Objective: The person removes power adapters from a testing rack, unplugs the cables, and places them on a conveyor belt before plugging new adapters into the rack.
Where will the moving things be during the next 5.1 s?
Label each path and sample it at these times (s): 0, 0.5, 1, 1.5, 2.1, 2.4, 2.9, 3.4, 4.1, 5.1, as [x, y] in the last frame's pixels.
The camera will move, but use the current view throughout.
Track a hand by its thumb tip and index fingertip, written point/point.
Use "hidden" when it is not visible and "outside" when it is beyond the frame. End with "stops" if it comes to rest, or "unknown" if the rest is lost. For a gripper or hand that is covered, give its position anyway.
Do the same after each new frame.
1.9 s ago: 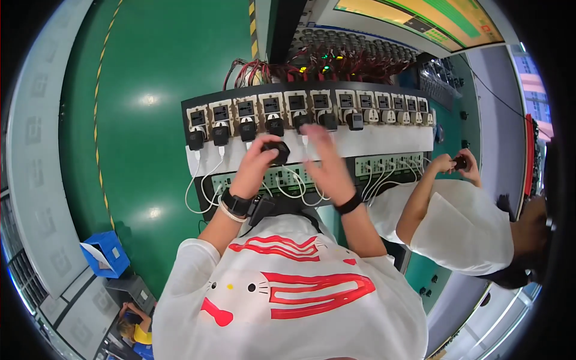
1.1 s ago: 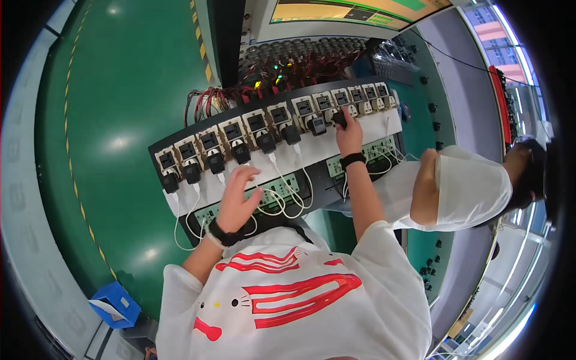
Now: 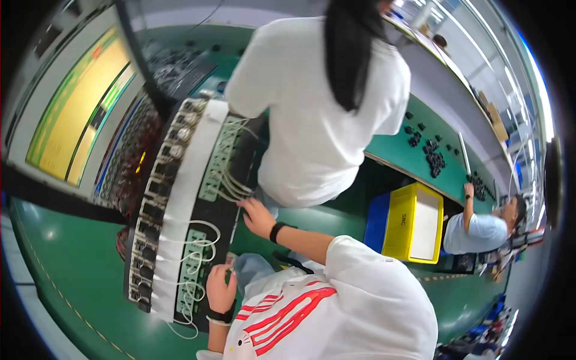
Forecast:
black power adapter: hidden hidden hidden hidden hidden [369, 217] [347, 228] [255, 247] [195, 152] [186, 147]
black power adapter: hidden hidden hidden hidden hidden hidden hidden [244, 246] [171, 251] [172, 259]
left hand: [233, 275]/[230, 269] [359, 249]/[359, 239] [368, 226]/[365, 219] [366, 192]/[360, 187] [383, 198]/[375, 198] [362, 206]/[363, 214] [331, 212]/[337, 218] [226, 240]/[239, 238] [167, 251]/[175, 242] [168, 263]/[173, 253]
right hand: [247, 215]/[240, 204] [355, 233]/[353, 234] [381, 207]/[380, 207] [403, 149]/[408, 141] [395, 173]/[394, 167] [365, 224]/[364, 211] [343, 238]/[345, 218] [258, 254]/[252, 240] [196, 146]/[192, 142] [176, 145]/[193, 146]

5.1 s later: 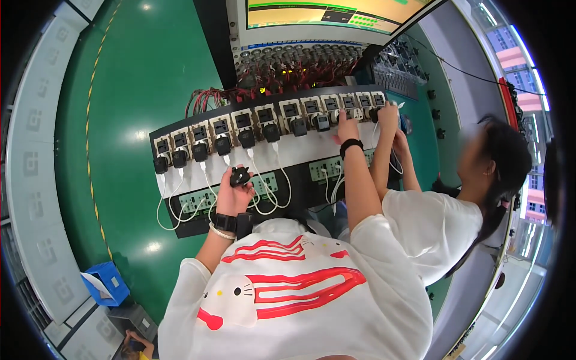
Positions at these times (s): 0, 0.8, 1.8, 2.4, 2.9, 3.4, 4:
black power adapter: [239, 176] [281, 185] [360, 115] stops
white USB cable: hidden hidden [329, 189] [328, 179] [346, 171] [299, 181] [292, 180]
left hand: [228, 169]/[241, 167] [270, 186]/[272, 162] [245, 176]/[255, 175] [255, 168]/[263, 166] [293, 128]/[291, 115] [300, 129]/[298, 120] [297, 131]/[296, 121]
right hand: [341, 107]/[345, 122] [286, 194]/[277, 172] [355, 117]/[363, 107] [324, 187]/[328, 180] [345, 160]/[345, 158] [302, 145]/[295, 150] [297, 140]/[292, 146]

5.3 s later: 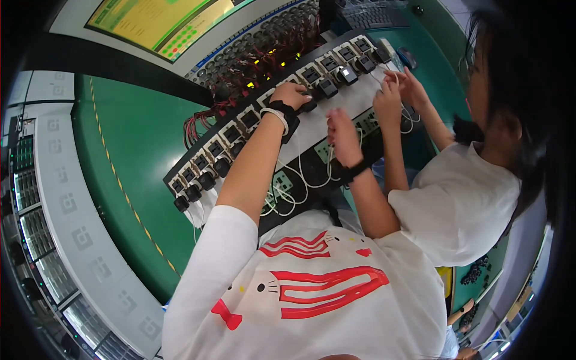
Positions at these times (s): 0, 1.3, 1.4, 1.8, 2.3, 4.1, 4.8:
black power adapter: [258, 137] [258, 137] [258, 137] [258, 137] [258, 135] hidden [261, 161]
white USB cable: [330, 162] [315, 159] [315, 159] [301, 168] stops
white USB cable: [299, 182] [299, 182] [299, 182] [299, 182] hidden [308, 214] [304, 197]
white USB cable: hidden hidden hidden hidden hidden [276, 199] [265, 203]
left hand: [309, 100]/[304, 91] [305, 98]/[302, 90] [305, 100]/[301, 91] [250, 136]/[246, 124] [243, 169]/[228, 146] [175, 180]/[167, 175] [236, 153]/[234, 143]
right hand: [334, 112]/[325, 117] [307, 109]/[306, 117] [312, 114]/[312, 114] [326, 163]/[325, 153] [262, 142]/[264, 119] [332, 198]/[331, 203] [246, 160]/[250, 143]

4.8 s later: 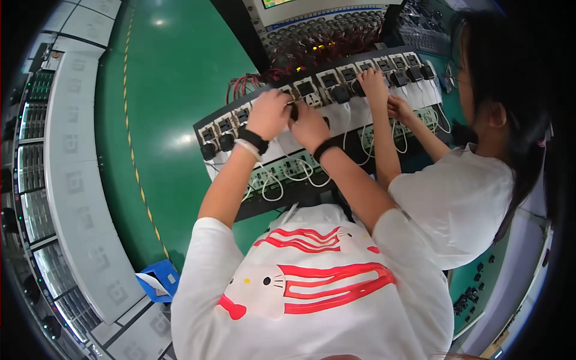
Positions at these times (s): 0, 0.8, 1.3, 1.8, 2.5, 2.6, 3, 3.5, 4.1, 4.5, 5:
black power adapter: [292, 112] [284, 184] [284, 197] [298, 125] [286, 131] [286, 131] [286, 131] [286, 131] hidden hidden hidden
black power adapter: [267, 122] [267, 122] [267, 122] [267, 122] [251, 168] [256, 180] [260, 211] [215, 148] hidden hidden hidden
black power adapter: [245, 133] [245, 133] [245, 133] [245, 133] [245, 133] [245, 133] [245, 133] [245, 133] [249, 129] [250, 125] [270, 180]
white USB cable: [344, 169] [339, 157] stops
white USB cable: [311, 161] [298, 163] [304, 172] [286, 160] hidden hidden hidden hidden hidden hidden hidden
white USB cable: [282, 150] [282, 150] [282, 150] [276, 168] [267, 195] [269, 198] [276, 184] [292, 197] [286, 186] hidden hidden
white USB cable: [264, 169] [264, 169] [264, 169] [264, 169] [264, 169] [264, 169] [264, 169] [264, 169] [264, 169] [283, 178] [276, 198]
left hand: [288, 111]/[289, 102] [284, 190]/[282, 176] [280, 205]/[285, 193] [299, 132]/[301, 116] [255, 181]/[258, 152] [257, 189]/[258, 170] [258, 210]/[255, 200] [221, 159]/[216, 145] [255, 138]/[247, 124] [255, 134]/[242, 126] [267, 182]/[267, 167]
right hand: [292, 124]/[299, 110] [288, 184]/[292, 185] [290, 201]/[291, 204] [299, 163]/[300, 160] [258, 171]/[265, 158] [262, 182]/[269, 180] [263, 208]/[269, 209] [305, 179]/[304, 187] [292, 183]/[292, 174] [257, 149]/[260, 138] [273, 177]/[271, 172]

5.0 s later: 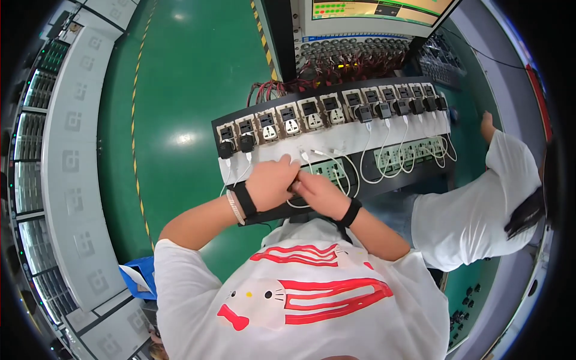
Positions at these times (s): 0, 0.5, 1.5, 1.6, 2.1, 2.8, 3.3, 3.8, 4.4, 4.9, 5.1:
black power adapter: [293, 186] [290, 196] [300, 157] [301, 154] [275, 145] stops
black power adapter: [226, 149] [226, 149] [226, 149] [226, 149] [225, 149] [207, 217] [154, 123] [303, 149] [290, 142] stops
white USB cable: [295, 205] [308, 195] [286, 206] [282, 206] hidden hidden hidden hidden hidden hidden hidden
white USB cable: [222, 199] [222, 199] [222, 199] [222, 199] [222, 199] [236, 207] [247, 226] [255, 217] [266, 210] [222, 201] [226, 207]
left hand: [289, 189]/[292, 174] [291, 194]/[289, 184] [292, 161]/[294, 144] [296, 159]/[297, 140] [207, 160]/[210, 140] [206, 220]/[211, 211] [159, 129]/[163, 116] [298, 154]/[308, 140] [255, 228]/[259, 222] [208, 185]/[206, 186] [219, 190]/[218, 189]
right hand: [297, 185]/[294, 179] [298, 197]/[296, 191] [305, 177]/[308, 175] [307, 177]/[311, 170] [226, 161]/[238, 144] [213, 221]/[221, 223] [275, 213]/[272, 216] [259, 187]/[256, 182] [278, 194]/[272, 189] [279, 188]/[279, 187] [279, 187]/[281, 185]

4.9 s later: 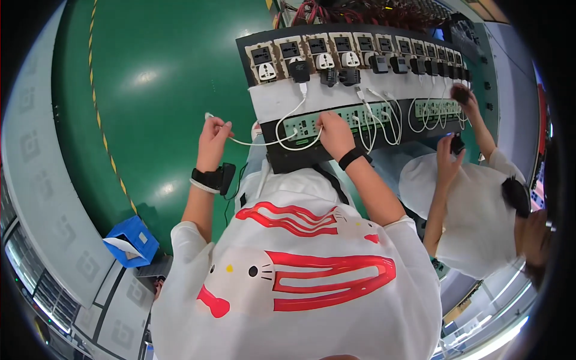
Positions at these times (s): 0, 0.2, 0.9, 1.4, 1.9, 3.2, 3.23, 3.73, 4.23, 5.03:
black power adapter: [329, 77] [329, 77] [329, 77] [329, 77] [328, 87] [420, 235] [429, 231] [471, 120] hidden hidden
black power adapter: [349, 76] [349, 76] [349, 76] [349, 76] [346, 89] [423, 237] [432, 233] [471, 121] hidden hidden
black power adapter: hidden hidden hidden hidden hidden [476, 199] [476, 199] [476, 199] [476, 192] [436, 226]
black power adapter: hidden hidden hidden hidden hidden [469, 216] [469, 216] [469, 216] [469, 207] [426, 238]
white USB cable: [248, 144] [249, 150] [251, 147] [263, 150] [275, 149] hidden hidden hidden hidden hidden
left hand: [230, 125]/[225, 126] [241, 130]/[237, 128] [234, 123]/[232, 119] [263, 121]/[264, 107] [275, 128]/[276, 110] [427, 230]/[424, 232] [436, 228]/[433, 229] [476, 114]/[475, 118] [466, 192]/[469, 191] [431, 220]/[430, 212]
right hand: [322, 126]/[322, 125] [330, 127]/[332, 124] [324, 127]/[325, 126] [327, 102]/[342, 85] [317, 89]/[331, 84] [409, 244]/[413, 244] [412, 245]/[415, 245] [426, 237]/[424, 236] [461, 203]/[465, 204] [417, 232]/[420, 226]

